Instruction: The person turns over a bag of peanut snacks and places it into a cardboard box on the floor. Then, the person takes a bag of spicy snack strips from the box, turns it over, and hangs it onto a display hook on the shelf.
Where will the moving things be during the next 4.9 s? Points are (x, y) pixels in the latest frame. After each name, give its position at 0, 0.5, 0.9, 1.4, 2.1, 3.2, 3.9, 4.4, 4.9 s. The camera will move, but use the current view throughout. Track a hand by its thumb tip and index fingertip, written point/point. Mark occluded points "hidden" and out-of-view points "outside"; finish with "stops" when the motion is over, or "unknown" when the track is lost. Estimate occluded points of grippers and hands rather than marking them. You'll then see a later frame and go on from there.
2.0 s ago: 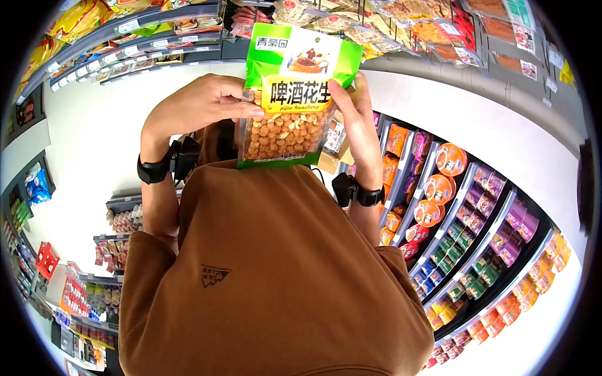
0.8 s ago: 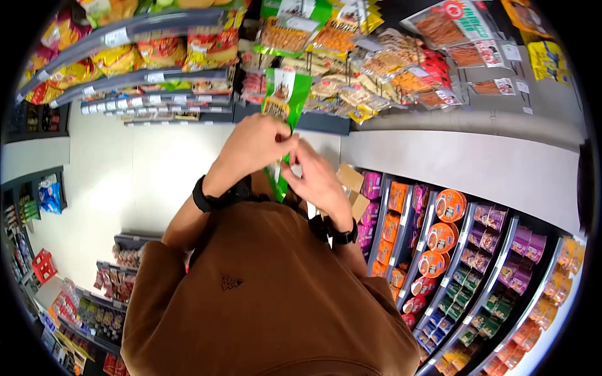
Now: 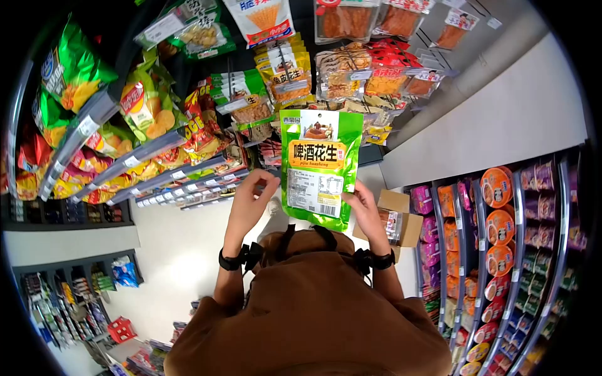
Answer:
green bag of peanuts: (318, 169) (320, 163) (332, 170) (342, 176) (337, 185) (330, 201) (325, 198) (342, 192) (326, 183)
left hand: (277, 180)/(274, 181) (294, 184)/(295, 168) (307, 202)/(305, 175) (314, 215)/(319, 192) (310, 216)/(314, 198) (308, 230)/(310, 210) (304, 227)/(306, 210) (319, 218)/(322, 201) (304, 211)/(305, 194)
right hand: (343, 192)/(338, 176) (351, 190)/(344, 173) (362, 202)/(360, 186) (373, 213)/(367, 193) (363, 223)/(358, 205) (357, 238)/(352, 221) (352, 236)/(347, 218) (363, 233)/(360, 214) (350, 224)/(346, 205)

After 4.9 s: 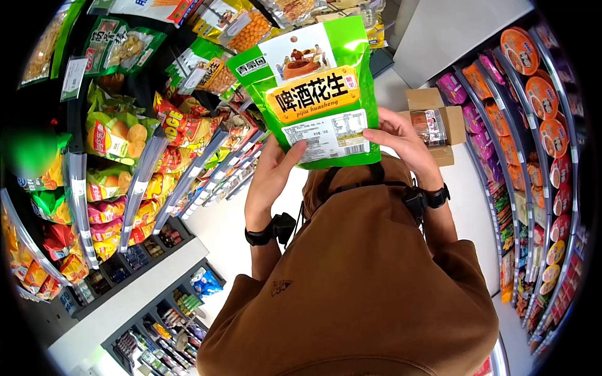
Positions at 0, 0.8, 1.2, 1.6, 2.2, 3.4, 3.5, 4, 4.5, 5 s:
green bag of peanuts: (313, 97) (279, 118) (287, 114) (274, 107) (251, 88) (216, 101) (215, 100) (215, 100) (210, 93) (208, 88)
left hand: (303, 142)/(300, 122) (275, 154)/(272, 141) (286, 147)/(279, 139) (284, 145)/(269, 129) (256, 128)/(249, 107) (213, 138)/(207, 124) (214, 136)/(208, 123) (213, 136)/(209, 122) stops
right hand: (367, 133)/(353, 112) (335, 131)/(325, 111) (324, 151)/(313, 121) (286, 158)/(283, 119) (257, 104)/(258, 95) (225, 104)/(234, 103) (224, 102)/(231, 101) (222, 91)/(230, 97) (219, 82)/(224, 91) (220, 80)/(221, 85)

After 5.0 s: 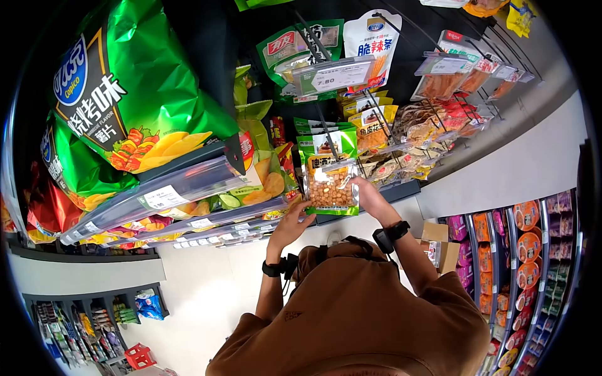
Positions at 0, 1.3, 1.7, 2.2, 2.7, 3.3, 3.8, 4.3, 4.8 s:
green bag of peanuts: (330, 173) (333, 168) (332, 167) (334, 159) (334, 159) (334, 159) (334, 159) (334, 159) hidden
left hand: (315, 216)/(310, 201) (328, 203)/(328, 199) (330, 199)/(330, 195) (330, 198)/(330, 195) (346, 213)/(345, 212) (396, 246)/(394, 247) (437, 285)/(431, 285) (436, 285)/(431, 284) (430, 261)/(426, 260)
right hand: (351, 176)/(342, 177) (360, 172)/(357, 173) (359, 169)/(358, 169) (358, 172)/(358, 164) (355, 203)/(349, 202) (403, 237)/(396, 235) (445, 276)/(440, 275) (446, 317)/(442, 315) (419, 310)/(414, 309)

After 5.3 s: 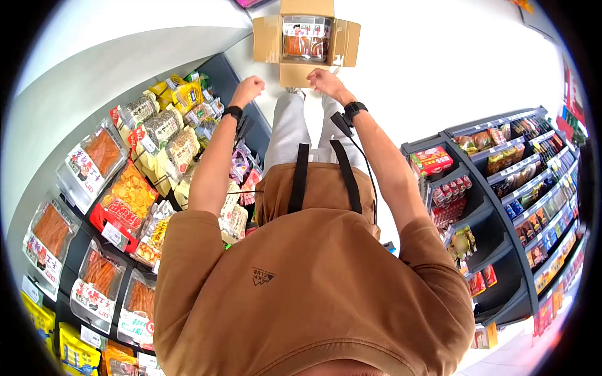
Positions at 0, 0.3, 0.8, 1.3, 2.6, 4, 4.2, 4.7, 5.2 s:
clear and white bag of spicy strips: (306, 39) (306, 39) (306, 39) (306, 39) (307, 40) (310, 65) (310, 72) (296, 100) (307, 133)
left hand: (263, 81)/(262, 84) (282, 67)/(282, 70) (303, 58)/(304, 61) (314, 60)/(314, 61) (302, 60)/(301, 62) (274, 60)/(274, 63) (253, 72)/(253, 76) (264, 118)/(259, 112) (307, 147)/(299, 136)
right hand: (311, 75)/(310, 77) (348, 87)/(345, 86) (360, 47)/(358, 47) (323, 67)/(324, 71) (310, 33)/(315, 25) (326, 73)/(331, 76) (322, 82)/(326, 82) (300, 99)/(304, 96) (334, 152)/(341, 150)

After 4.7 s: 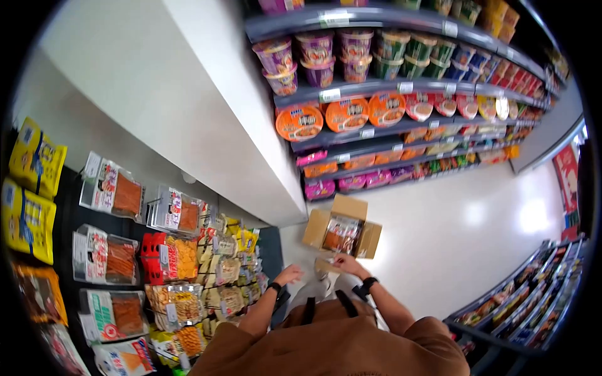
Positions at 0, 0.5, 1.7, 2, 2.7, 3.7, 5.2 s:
clear and white bag of spicy strips: (328, 265) (336, 287) outside outside outside outside outside
left hand: (303, 270)/(300, 268) (330, 289)/(325, 284) outside outside outside outside outside
right hand: (332, 262)/(335, 262) (349, 286)/(354, 287) outside outside outside outside outside

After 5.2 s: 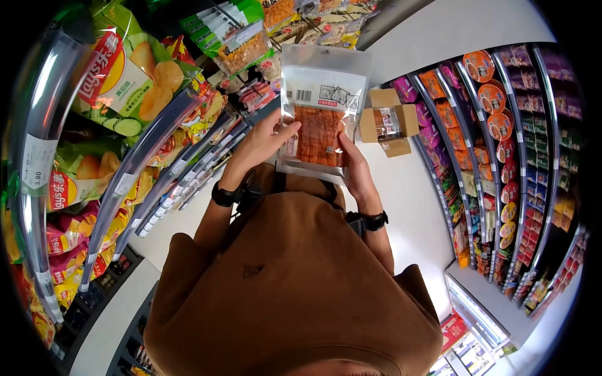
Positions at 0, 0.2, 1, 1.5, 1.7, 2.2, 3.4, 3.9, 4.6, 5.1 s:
clear and white bag of spicy strips: (320, 113) (326, 115) (417, 125) (444, 125) (443, 115) (434, 45) (428, 30) (436, 43) (465, 96) (460, 69)
left hand: (296, 125)/(296, 117) (304, 124)/(303, 116) (406, 120)/(401, 124) (444, 118)/(438, 123) (443, 106)/(435, 110) (437, 44)/(431, 45) (406, 16)/(401, 15) (413, 40)/(407, 39) (456, 91)/(446, 89) (449, 60)/(440, 59)
right hand: (344, 133)/(328, 130) (348, 134)/(334, 133) (433, 143)/(415, 135) (457, 147)/(449, 138) (454, 137)/(445, 131) (441, 58)/(430, 50) (443, 41)/(433, 40) (446, 53)/(434, 50) (468, 105)/(458, 102) (465, 85)/(459, 81)

